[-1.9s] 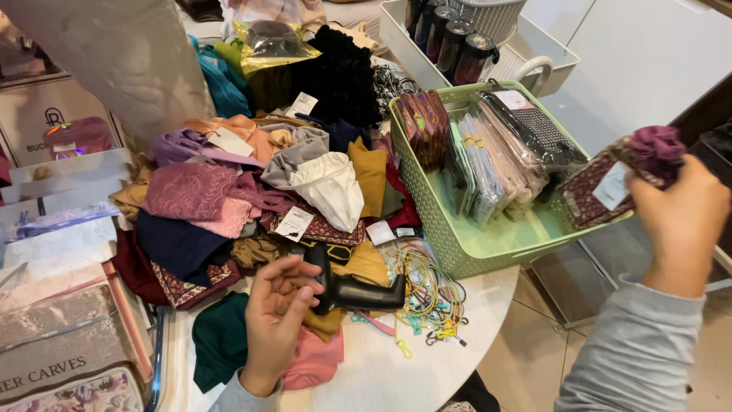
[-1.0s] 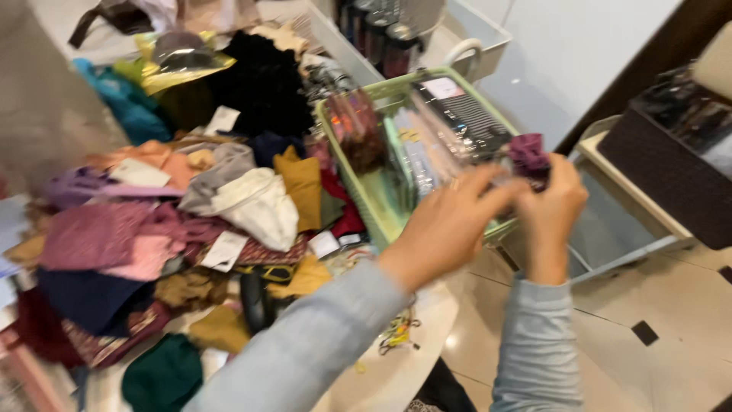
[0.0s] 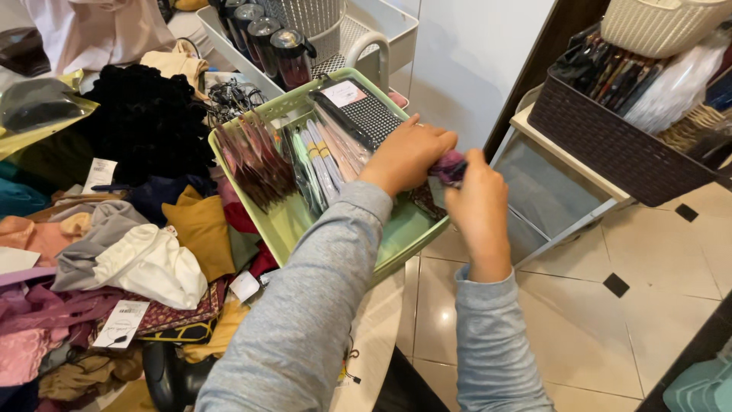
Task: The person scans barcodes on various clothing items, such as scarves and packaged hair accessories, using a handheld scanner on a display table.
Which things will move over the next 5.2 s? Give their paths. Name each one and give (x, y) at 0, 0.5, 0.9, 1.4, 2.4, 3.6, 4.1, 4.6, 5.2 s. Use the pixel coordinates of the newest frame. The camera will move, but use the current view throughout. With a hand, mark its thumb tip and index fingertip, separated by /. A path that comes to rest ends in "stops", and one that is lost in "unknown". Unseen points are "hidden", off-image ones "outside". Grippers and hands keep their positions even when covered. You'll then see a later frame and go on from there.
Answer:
black handheld barcode scanner: (174, 375) (174, 375) (174, 375) (174, 375) hidden (193, 360) outside (174, 379) (179, 377)
maroon patterned drawstring pouch: (441, 181) (437, 185) (429, 182) (390, 228) hidden hidden hidden hidden hidden
maroon patterned drawstring pouch: (158, 315) (158, 315) (158, 315) (130, 330) (53, 373) outside outside outside outside
left hand: (420, 162)/(445, 148) (435, 154)/(451, 144) (408, 163)/(435, 133) (125, 333)/(118, 296) outside outside outside outside outside
right hand: (452, 190)/(463, 170) (438, 190)/(463, 158) (436, 193)/(458, 151) (341, 286)/(334, 262) outside (230, 373)/(222, 339) outside/(197, 380) (213, 399)/(226, 395) (217, 402)/(217, 386)

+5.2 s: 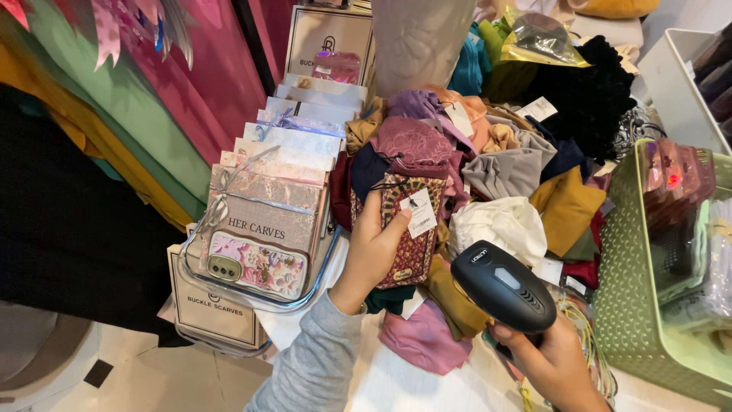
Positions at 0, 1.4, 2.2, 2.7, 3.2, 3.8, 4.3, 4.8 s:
black handheld barcode scanner: (507, 291) (484, 278) stops
maroon patterned drawstring pouch: (406, 227) outside outside outside hidden hidden hidden hidden
maroon patterned drawstring pouch: (385, 226) (385, 226) (385, 226) (385, 226) (385, 226) (375, 218) (441, 192) (473, 221)
left hand: (406, 209)/(400, 181) outside outside outside (396, 210)/(390, 199) (374, 234)/(372, 211) (405, 231)/(399, 209) (445, 219)/(421, 173)
right hand: (500, 329)/(498, 317) outside outside outside unknown

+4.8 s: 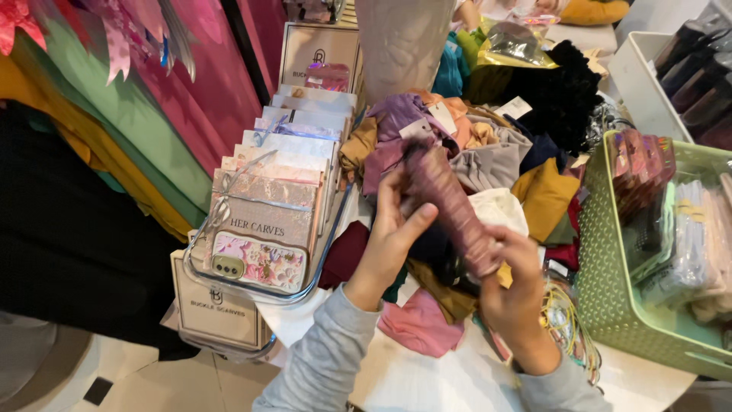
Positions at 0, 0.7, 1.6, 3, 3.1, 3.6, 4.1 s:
black handheld barcode scanner: (468, 264) (468, 264) (468, 264) (512, 258) (507, 271) (474, 289) (479, 289)
maroon patterned drawstring pouch: (452, 208) (396, 249) (396, 249) (392, 247) (393, 243) (384, 237) (385, 238)
left hand: (428, 208)/(405, 169) (407, 208)/(420, 177) (414, 223)/(412, 208) (403, 224)/(413, 217) (400, 221)/(410, 213) (389, 214)/(400, 205) (390, 214)/(399, 206)
right hand: (486, 255)/(495, 249) (454, 250)/(456, 214) (442, 223)/(418, 229) (518, 302)/(515, 277) (506, 309)/(507, 301) (476, 325)/(476, 303) (481, 324)/(482, 315)

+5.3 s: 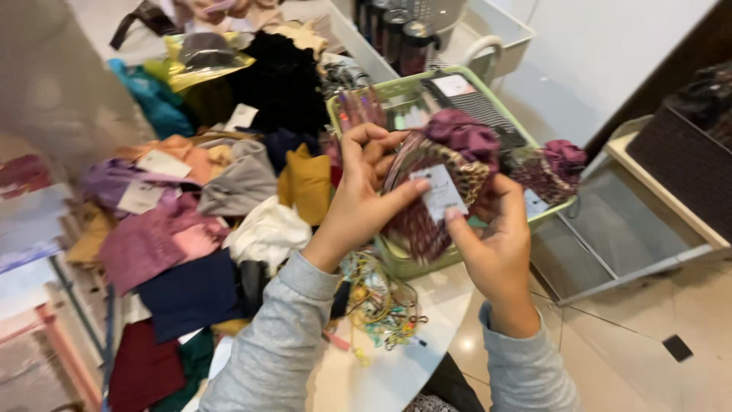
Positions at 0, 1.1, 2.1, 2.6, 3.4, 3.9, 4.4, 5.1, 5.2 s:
black handheld barcode scanner: (256, 286) (256, 286) (256, 286) (256, 286) (256, 286) (256, 286) (256, 286) (266, 305) (277, 296)
maroon patterned drawstring pouch: (437, 189) (523, 165) (511, 166) (525, 180) (535, 175) (525, 180) (513, 175) hidden hidden
left hand: (424, 184)/(382, 142) (502, 188)/(486, 153) (521, 213)/(477, 162) (507, 222)/(486, 178) (537, 205)/(509, 168) (543, 225)/(506, 179) (504, 228)/(494, 164) (123, 311)/(121, 300) (153, 304)/(132, 291)
right hand: (446, 212)/(477, 175) (514, 199)/(544, 158) (520, 191)/(553, 156) (530, 205)/(585, 149) (554, 187)/(598, 149) (536, 188)/(592, 145) (511, 191)/(508, 175) (297, 312)/(295, 276) (307, 312)/(298, 271)

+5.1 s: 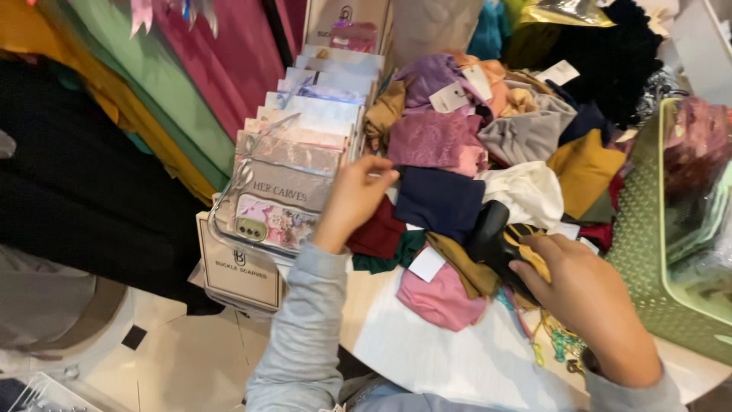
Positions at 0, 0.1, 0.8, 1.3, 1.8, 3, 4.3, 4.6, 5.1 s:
black handheld barcode scanner: (499, 243) (498, 241) (533, 236) (516, 244) (517, 247) (517, 256) (533, 258) stops
maroon patterned drawstring pouch: hidden hidden (421, 167) (399, 183) (422, 146) (408, 103) (483, 199) (478, 220) (464, 182)
navy blue cloth: (439, 201) (440, 200) (450, 206) (455, 214) (455, 214) hidden hidden hidden hidden
mauve lace cloth: (429, 140) (429, 140) (525, 165) (548, 182) stops
left hand: (395, 172)/(391, 164) (408, 182)/(395, 162) (510, 215)/(500, 176) (376, 144)/(384, 129) (426, 150)/(412, 144) (384, 91)/(366, 59) (472, 231)/(482, 145) (459, 247)/(487, 189) (456, 211)/(477, 188)
right hand: (518, 267)/(530, 237) (510, 272)/(522, 234) (524, 277)/(537, 238) (515, 281)/(526, 238) (512, 284)/(525, 240) (514, 280)/(534, 235) (551, 206)/(547, 185) (529, 212)/(559, 184) (553, 211)/(559, 206)

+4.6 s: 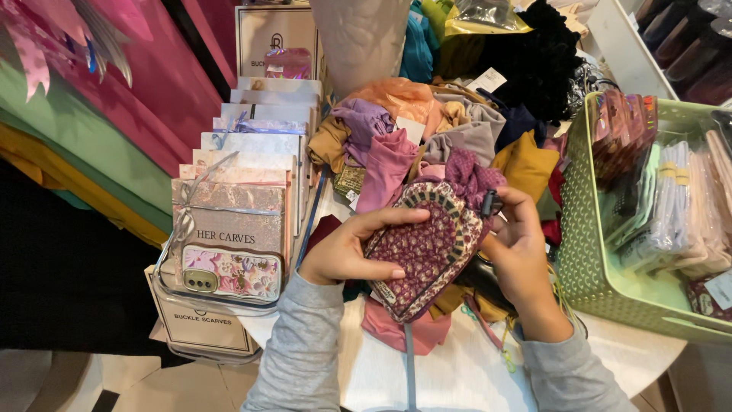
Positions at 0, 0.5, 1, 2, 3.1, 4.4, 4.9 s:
black handheld barcode scanner: (483, 277) (483, 277) (483, 277) (530, 283) (491, 262) (483, 276) (568, 300)
maroon patterned drawstring pouch: (426, 243) (407, 207) (433, 210) (376, 168) (377, 173) (424, 176) outside
left hand: (406, 279)/(424, 217) (400, 239)/(415, 217) (442, 225)/(437, 213) (381, 178)/(379, 173) (382, 181)/(382, 178) (429, 186)/(405, 154) outside
right hand: (475, 225)/(500, 193) (496, 223)/(501, 217) (481, 216)/(478, 210) (522, 330)/(522, 296) (477, 298)/(484, 295) (490, 270)/(515, 235) outside

